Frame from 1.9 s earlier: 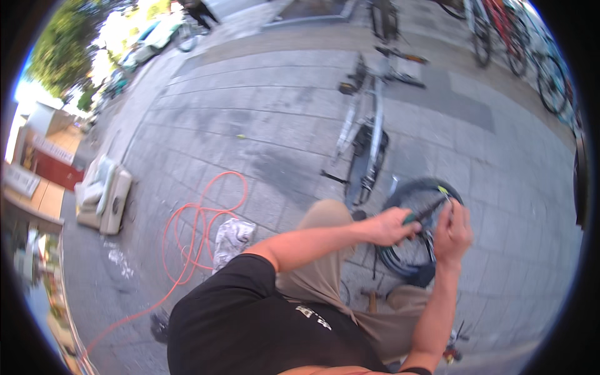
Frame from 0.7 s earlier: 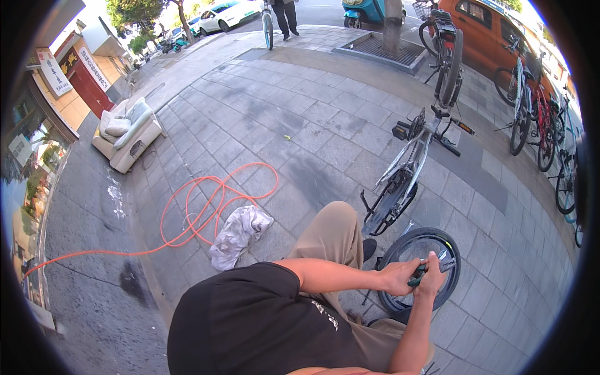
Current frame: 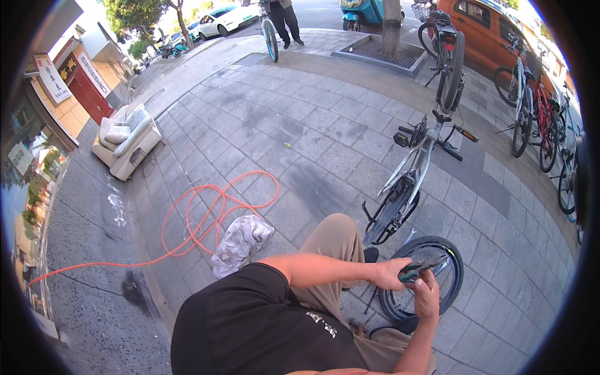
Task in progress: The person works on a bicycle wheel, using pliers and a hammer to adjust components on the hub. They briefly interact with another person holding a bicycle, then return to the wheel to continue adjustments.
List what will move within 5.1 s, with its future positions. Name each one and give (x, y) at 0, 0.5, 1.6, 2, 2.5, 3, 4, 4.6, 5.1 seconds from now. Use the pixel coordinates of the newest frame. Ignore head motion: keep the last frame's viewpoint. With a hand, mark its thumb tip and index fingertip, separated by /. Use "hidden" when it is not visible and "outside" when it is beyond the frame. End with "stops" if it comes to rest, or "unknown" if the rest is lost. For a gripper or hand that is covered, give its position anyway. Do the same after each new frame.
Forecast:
green-handled pliers: (419, 269) (423, 261) (421, 265) (416, 262) (397, 273) (409, 279) stops
wooden-handled hammer: (358, 329) (363, 332) (360, 331) (355, 330) (356, 329) (347, 333) stops
left hand: (399, 288)/(409, 275) (403, 272)/(413, 258) (402, 274)/(411, 259) (398, 273)/(404, 259) (388, 281)/(389, 270) (393, 283)/(397, 277) (393, 281)/(396, 275) stops
right hand: (419, 281)/(417, 266) (379, 330)/(390, 333) (354, 337)/(354, 340) (348, 338)/(347, 342) (353, 332)/(350, 332) (346, 330)/(344, 333) stops

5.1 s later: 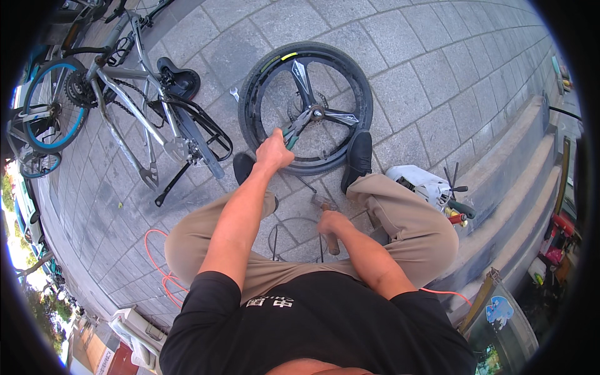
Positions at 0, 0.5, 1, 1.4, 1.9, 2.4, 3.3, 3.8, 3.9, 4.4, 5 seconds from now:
green-handled pliers: (297, 128) (297, 128) (297, 128) (297, 127) (297, 128) (297, 129) (304, 116) stops
wooden-handled hammer: (327, 222) (328, 222) (328, 222) (328, 222) (328, 221) (329, 222) (329, 221) (328, 222) (328, 223) (341, 185) (360, 101)
left hand: (282, 151)/(278, 139) (283, 152)/(278, 140) (283, 152)/(278, 139) (283, 152)/(279, 139) (284, 152)/(279, 140) (288, 152)/(282, 140) (289, 136)/(286, 126) (285, 131)/(284, 123) (285, 130)/(283, 122) (283, 128)/(283, 117) (280, 131)/(281, 122)
right hand: (325, 228)/(327, 224) (325, 228)/(327, 225) (325, 229)/(326, 225) (324, 228)/(326, 225) (324, 228)/(326, 225) (325, 228)/(326, 225) (325, 227)/(326, 224) (325, 228)/(325, 225) (325, 228)/(325, 225) (336, 195)/(339, 199) (355, 105)/(361, 121)

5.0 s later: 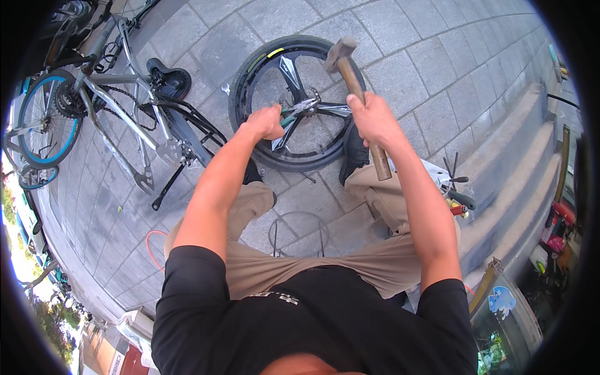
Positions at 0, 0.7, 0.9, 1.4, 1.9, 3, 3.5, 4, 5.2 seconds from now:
green-handled pliers: (295, 111) (296, 108) (294, 110) (297, 110) (294, 112) (289, 117) (287, 112) (282, 171) (310, 200)
wooden-handled hammer: (355, 92) (349, 103) (355, 84) (358, 91) (361, 110) (337, 126) (346, 181) (330, 212) (334, 218)
left hand: (275, 126)/(275, 116) (275, 122)/(274, 113) (273, 124)/(272, 113) (274, 124)/(274, 114) (273, 124)/(273, 114) (267, 126)/(266, 118) (268, 129)/(269, 119) (288, 203)/(281, 184) (307, 216)/(302, 204)
right hand: (350, 96)/(357, 113) (346, 107)/(355, 120) (349, 90)/(357, 103) (350, 95)/(351, 110) (356, 113)/(359, 128) (337, 121)/(340, 135) (345, 186)/(351, 186) (318, 215)/(318, 200) (334, 168)/(337, 146)

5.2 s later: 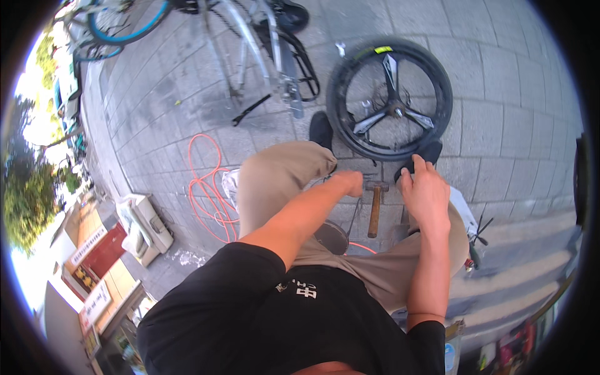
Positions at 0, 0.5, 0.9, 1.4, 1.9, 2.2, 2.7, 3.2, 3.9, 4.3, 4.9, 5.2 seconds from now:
white and blue mountain bike: (103, 30) (103, 30) (103, 30) (103, 30) (69, 31) (69, 30) (77, 32) (87, 34) (89, 36) stops
left hand: (355, 192)/(355, 179) (231, 211)/(237, 198) (146, 195)/(149, 187) (146, 204)/(153, 208) (87, 116)/(90, 117) (49, 58)/(50, 56) unknown
right hand: (408, 174)/(418, 158) (345, 205)/(360, 189) (248, 59)/(270, 65) (59, 42)/(68, 36) unknown

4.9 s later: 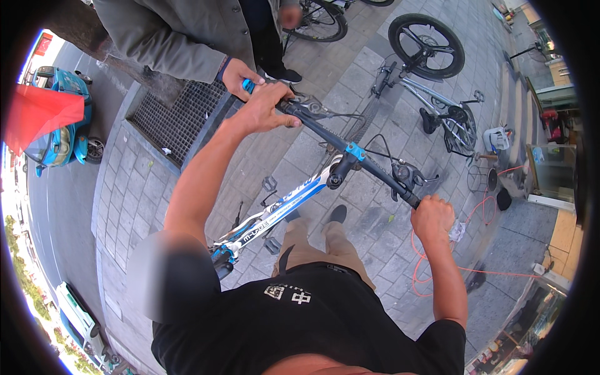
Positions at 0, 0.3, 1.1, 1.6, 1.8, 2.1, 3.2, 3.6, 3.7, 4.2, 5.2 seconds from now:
white and blue mountain bike: (289, 203) (287, 204) (288, 202) (287, 201) (287, 198) (288, 199) (290, 191) (304, 178) stops
left hand: (298, 127)/(292, 97) (291, 129)/(295, 93) (283, 126)/(302, 91) (280, 111)/(295, 87) (288, 117)/(298, 90) (291, 121)/(289, 95) (403, 190)/(393, 165) (470, 178)/(472, 167) (479, 172)/(481, 162) (503, 154)/(503, 146) (487, 152)/(480, 152)
right hand: (419, 209)/(427, 207) (418, 210)/(426, 208) (418, 210)/(426, 208) (418, 208)/(424, 206) (420, 206)/(424, 204) (418, 208)/(421, 208) (453, 240)/(448, 234) (474, 205)/(469, 205) (466, 232)/(462, 236) (468, 252)/(464, 258) (516, 135)/(516, 136)

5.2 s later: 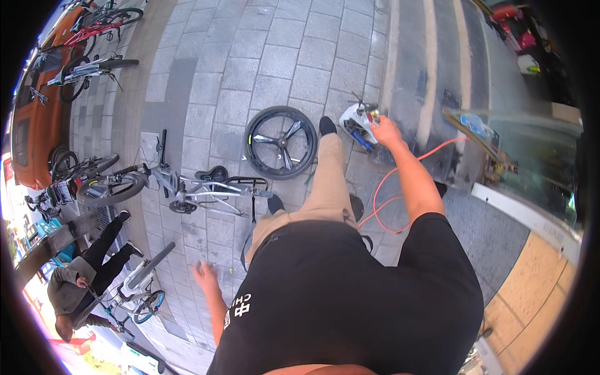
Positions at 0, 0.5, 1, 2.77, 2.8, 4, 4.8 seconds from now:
left hand: (206, 263)/(201, 261) (261, 316)/(257, 324) (297, 295)/(295, 301) (157, 315)/(158, 313) (149, 314)/(149, 311) (100, 294)/(98, 287) (102, 295)/(97, 285)
right hand: (372, 129)/(379, 124) (357, 119)/(357, 118) (363, 102)/(366, 103) (98, 295)/(99, 289) (96, 296)/(97, 290) (91, 288)/(93, 285) (91, 287)/(92, 283)

